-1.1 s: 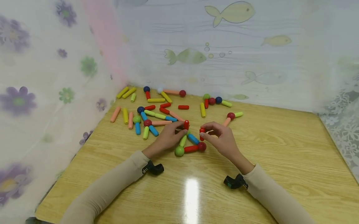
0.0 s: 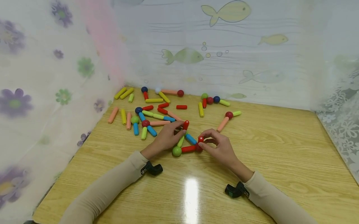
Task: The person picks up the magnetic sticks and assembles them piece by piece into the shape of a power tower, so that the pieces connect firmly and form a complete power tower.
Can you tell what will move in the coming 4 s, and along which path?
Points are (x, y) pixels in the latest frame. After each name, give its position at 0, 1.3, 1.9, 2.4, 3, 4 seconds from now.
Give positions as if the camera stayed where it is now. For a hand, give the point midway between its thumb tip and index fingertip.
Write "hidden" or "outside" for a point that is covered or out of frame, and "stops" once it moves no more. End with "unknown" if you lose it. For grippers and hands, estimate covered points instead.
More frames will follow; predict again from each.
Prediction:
dark red ball: (229, 115) (223, 115) (224, 114) (227, 116) (227, 118) (186, 119)
short lime stick: (237, 113) hidden hidden (217, 118) (217, 118) hidden
right hand: (198, 140) (217, 115) (216, 114) (219, 117) (218, 118) (202, 102)

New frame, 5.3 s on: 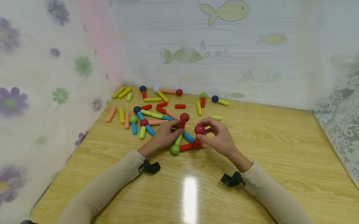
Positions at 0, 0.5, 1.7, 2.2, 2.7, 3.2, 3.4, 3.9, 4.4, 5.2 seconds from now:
short red stick: (198, 139) (200, 132) (200, 131) (200, 131) (200, 131) (200, 131) (200, 131) (198, 129) (198, 128) (197, 126)
dark red ball: (185, 118) (180, 120) (179, 121) (179, 121) (178, 121) (178, 121) (178, 121) (176, 122) (176, 125) (175, 125)
short lime stick: (217, 118) (217, 118) (215, 117) (210, 118) (189, 119) (189, 122) (190, 122) (188, 122) stops
dark red ball: (199, 129) (202, 124) (201, 123) (201, 123) (201, 120) (202, 122) (203, 123) (200, 123) (200, 122) (198, 119)
short red stick: (180, 106) (180, 106) (180, 106) (180, 106) (180, 106) (180, 106) (180, 106) (180, 106) (180, 106) (192, 107)
left hand: (183, 129) (180, 130) (180, 123) (179, 121) (178, 121) (178, 121) (179, 125) (177, 130) stops
right hand: (196, 130) (199, 125) (216, 117) (206, 118) (184, 119) (190, 116) (202, 107) (204, 111) (201, 109) (189, 110)

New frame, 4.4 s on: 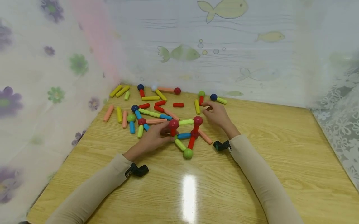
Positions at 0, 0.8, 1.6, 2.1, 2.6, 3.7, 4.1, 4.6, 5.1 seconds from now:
short red stick: (196, 128) (195, 125) (190, 119) stops
dark red ball: (198, 121) (197, 119) (191, 112) stops
short red stick: (178, 105) (190, 106) (194, 135) (194, 138) stops
dark red ball: (142, 121) (142, 121) (142, 121) (142, 121) hidden hidden hidden (190, 121) (196, 133)
short lime stick: (140, 131) (140, 131) (140, 131) (140, 131) (140, 131) (134, 129) (135, 126) (137, 123) (137, 123)
left hand: (175, 133) (175, 132) (174, 133) (174, 136) (146, 117) (140, 118) (139, 107) (191, 122) (197, 134)
right hand: (200, 107) (188, 109) (193, 135) (192, 139) stops

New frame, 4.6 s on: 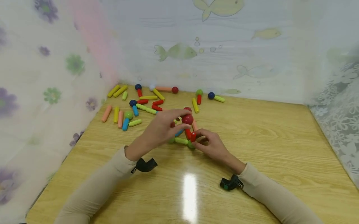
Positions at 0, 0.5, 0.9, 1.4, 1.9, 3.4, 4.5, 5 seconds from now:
dark red ball: (187, 119) (194, 132) stops
short blue stick: (126, 124) (126, 124) (126, 124) (126, 124) hidden (163, 115) (182, 130) (180, 127)
left hand: (188, 121) (194, 132) (165, 111) (117, 106) (126, 120) (167, 115) (185, 130) (173, 123)
right hand: (190, 140) (190, 140) (189, 140) (190, 139) (190, 140) (190, 140) (190, 141) (202, 108)

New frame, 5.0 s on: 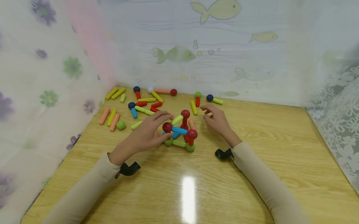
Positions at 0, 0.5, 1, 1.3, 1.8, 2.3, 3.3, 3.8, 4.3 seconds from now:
short red stick: (197, 101) (198, 99) (201, 105) (196, 109) (191, 122) (188, 124) stops
green ball: (197, 95) (197, 95) hidden hidden hidden hidden hidden (219, 139) hidden
left hand: (172, 126) (170, 126) (171, 127) (171, 128) (171, 127) (171, 126) (162, 118) (166, 125) (165, 124)
right hand: (201, 110) (195, 101) (195, 105) (193, 107) (188, 120) (188, 118) unknown

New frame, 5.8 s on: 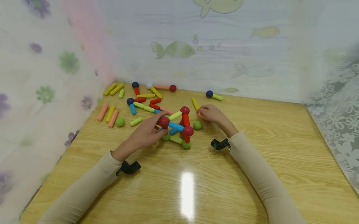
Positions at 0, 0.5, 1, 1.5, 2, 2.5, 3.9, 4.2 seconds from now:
magnetic stick tower frame: (178, 128) (178, 128) (178, 129) (178, 129) (178, 129) (171, 124) (173, 125) (174, 125)
short red stick: hidden hidden hidden hidden hidden (182, 130) (173, 137) (173, 136)
dark red ball: (164, 121) (164, 122) (164, 120) (163, 120) (163, 119) (172, 106) (185, 112) (186, 112)
long peach stick: (199, 111) (192, 118) hidden hidden hidden (171, 130) (165, 127) hidden
dark red ball: (185, 110) (185, 110) (187, 112) (187, 112) (188, 112) (183, 123) (172, 129) (172, 129)
short red stick: (187, 139) (187, 138) (184, 141) (184, 140) (184, 141) (159, 130) hidden hidden
dark red ball: (188, 131) (188, 130) (185, 133) (185, 133) (184, 134) (158, 122) (161, 111) (162, 110)
short blue stick: (176, 126) (176, 126) (174, 126) (174, 126) (173, 126) (165, 114) (173, 111) (175, 111)
short red stick: (186, 120) (186, 120) (186, 122) (186, 122) (186, 122) (170, 122) (166, 120) (167, 119)
long yellow stick: (195, 103) (195, 103) (195, 103) (195, 103) (195, 103) (195, 103) (198, 105) (191, 124)
left hand: (168, 122) (167, 123) (166, 122) (167, 122) (166, 121) (160, 119) stops
right hand: (196, 111) (191, 117) (185, 126) (186, 118) (186, 118) (189, 123) (196, 109) (187, 127)

